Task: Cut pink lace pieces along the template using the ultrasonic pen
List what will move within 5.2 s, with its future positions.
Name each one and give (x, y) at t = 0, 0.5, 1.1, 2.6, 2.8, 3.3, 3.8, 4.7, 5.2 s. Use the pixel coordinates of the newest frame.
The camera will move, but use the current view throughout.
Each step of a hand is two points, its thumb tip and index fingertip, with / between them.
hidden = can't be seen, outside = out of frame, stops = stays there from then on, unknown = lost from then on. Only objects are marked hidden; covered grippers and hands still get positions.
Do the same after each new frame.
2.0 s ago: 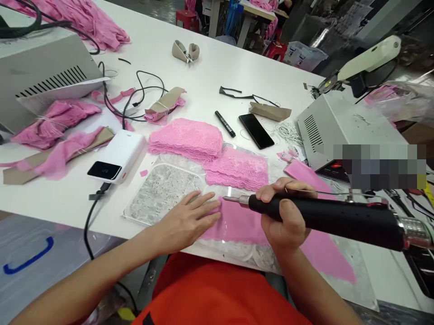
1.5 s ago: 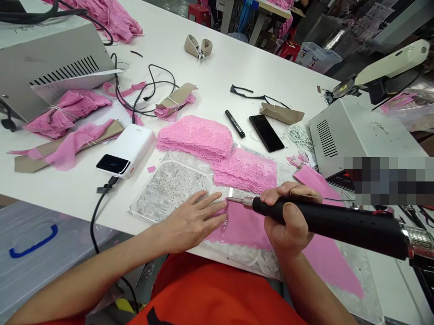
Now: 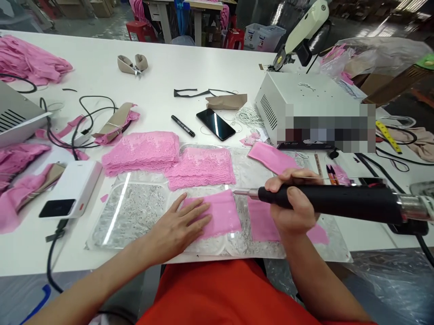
black ultrasonic pen: (332, 200) (345, 222) (349, 221) (319, 199) (317, 199) (341, 214) (334, 211) (354, 230) (335, 228)
left hand: (200, 229)/(212, 219) (217, 208)/(223, 211) (222, 215)/(227, 207) (224, 215)/(228, 205) (223, 214)/(227, 204) (236, 252)/(243, 233) (235, 252)/(243, 234) (233, 258)/(242, 243) (229, 258)/(239, 241)
right hand: (290, 187)/(296, 177) (301, 215)/(302, 201) (303, 214)/(300, 199) (275, 186)/(283, 182) (272, 185)/(281, 182) (297, 203)/(301, 195) (291, 200)/(295, 192) (307, 220)/(309, 209) (302, 217)/(305, 208)

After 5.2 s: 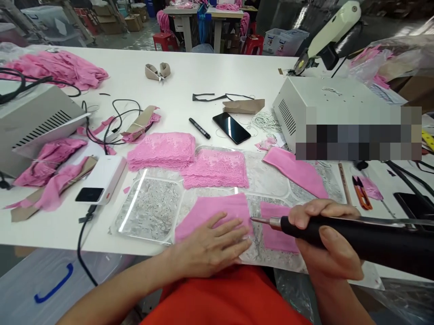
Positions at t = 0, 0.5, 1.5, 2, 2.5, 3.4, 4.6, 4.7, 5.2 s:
black ultrasonic pen: (359, 240) (308, 209) (274, 205) (262, 207) (239, 208) (224, 217) (399, 231) outside (413, 221)
left hand: (239, 260)/(249, 244) (186, 229)/(198, 216) (181, 238)/(192, 226) (176, 247)/(187, 234) (167, 254)/(180, 243) (163, 261)/(178, 252) (193, 243)/(208, 240) (225, 238)/(236, 234) (275, 240)/(277, 228)
right hand: (321, 225)/(325, 217) (268, 194)/(274, 187) (240, 193)/(245, 188) (233, 196)/(239, 190) (214, 202)/(219, 193) (200, 213)/(210, 207) (330, 211)/(335, 199) (365, 215)/(374, 204) (352, 204)/(360, 195)

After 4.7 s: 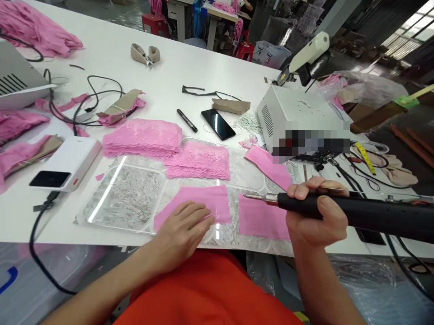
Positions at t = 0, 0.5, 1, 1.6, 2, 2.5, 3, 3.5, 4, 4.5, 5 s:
black ultrasonic pen: (358, 212) (345, 204) (332, 197) (331, 197) (342, 201) (339, 205) (336, 203) (340, 207) (368, 210) (387, 218) (372, 215)
left hand: (205, 225)/(215, 221) (249, 226)/(252, 216) (246, 228)/(250, 213) (245, 228)/(249, 211) (248, 234)/(251, 219) (245, 246)/(250, 236) (244, 247)/(250, 237) (247, 249)/(248, 237) (249, 236)/(254, 228) (249, 217)/(250, 207) (249, 217)/(251, 206)
right hand: (316, 198)/(322, 190) (309, 192)/(315, 185) (298, 187)/(303, 181) (297, 187)/(303, 182) (306, 191)/(311, 185) (302, 198)/(306, 193) (302, 197)/(305, 192) (306, 204)/(305, 197) (334, 201)/(336, 193) (347, 205)/(353, 198) (334, 204)/(340, 195)

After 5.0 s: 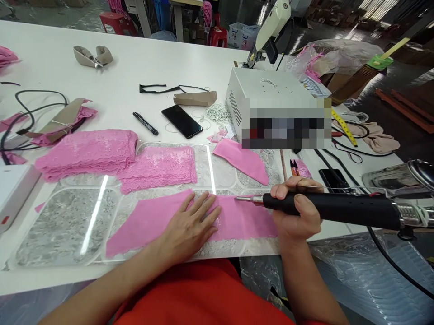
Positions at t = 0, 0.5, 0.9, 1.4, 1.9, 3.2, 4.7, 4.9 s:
black ultrasonic pen: (334, 208) (328, 206) (329, 210) (314, 206) (313, 205) (360, 212) (392, 230) (385, 229)
left hand: (216, 224)/(221, 210) (217, 225)/(219, 207) (217, 225)/(219, 207) (217, 225)/(219, 207) (217, 225)/(219, 207) (216, 222)/(219, 203) (245, 229)/(247, 215) (248, 231)/(248, 212)
right hand: (296, 198)/(301, 187) (290, 196)/(297, 187) (292, 198)/(298, 189) (277, 195)/(283, 187) (274, 194)/(281, 190) (318, 198)/(327, 192) (352, 213)/(356, 204) (344, 213)/(349, 204)

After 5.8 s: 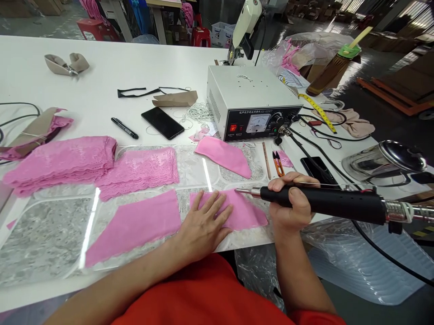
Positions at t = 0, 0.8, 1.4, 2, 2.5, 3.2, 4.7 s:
black ultrasonic pen: (324, 201) (432, 264) outside (430, 254) (429, 254) (418, 252) (370, 225)
left hand: (231, 228)/(233, 208) (236, 239)/(241, 218) (267, 261)/(273, 236) (268, 265)/(278, 246) (266, 264)/(279, 248) (267, 266)/(280, 251) (269, 263)/(279, 252)
right hand: (292, 191)/(299, 185) (357, 237)/(359, 226) (368, 241)/(374, 228) (355, 232)/(360, 219) (353, 231)/(357, 217) (347, 227)/(353, 217) (311, 206)/(317, 198)

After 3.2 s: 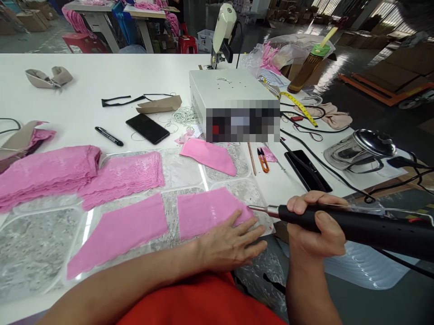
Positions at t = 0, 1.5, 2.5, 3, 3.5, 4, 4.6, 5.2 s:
black ultrasonic pen: (354, 227) (312, 206) (298, 197) (374, 245) (327, 237) (295, 232) (278, 237) (278, 237)
pink lace piece with lining: (210, 210) (210, 210) (210, 210) (210, 210) (210, 210) (210, 222) (189, 222) (83, 248)
left hand: (254, 262)/(266, 245) (255, 258)/(265, 246) (256, 265)/(266, 246) (223, 238)/(233, 227) (143, 200)/(152, 197) (227, 201)/(228, 204) (214, 197)/(213, 202) (74, 256)/(74, 266)
right hand: (317, 213)/(321, 203) (283, 197)/(287, 189) (276, 190)/(283, 183) (328, 224)/(333, 212) unknown

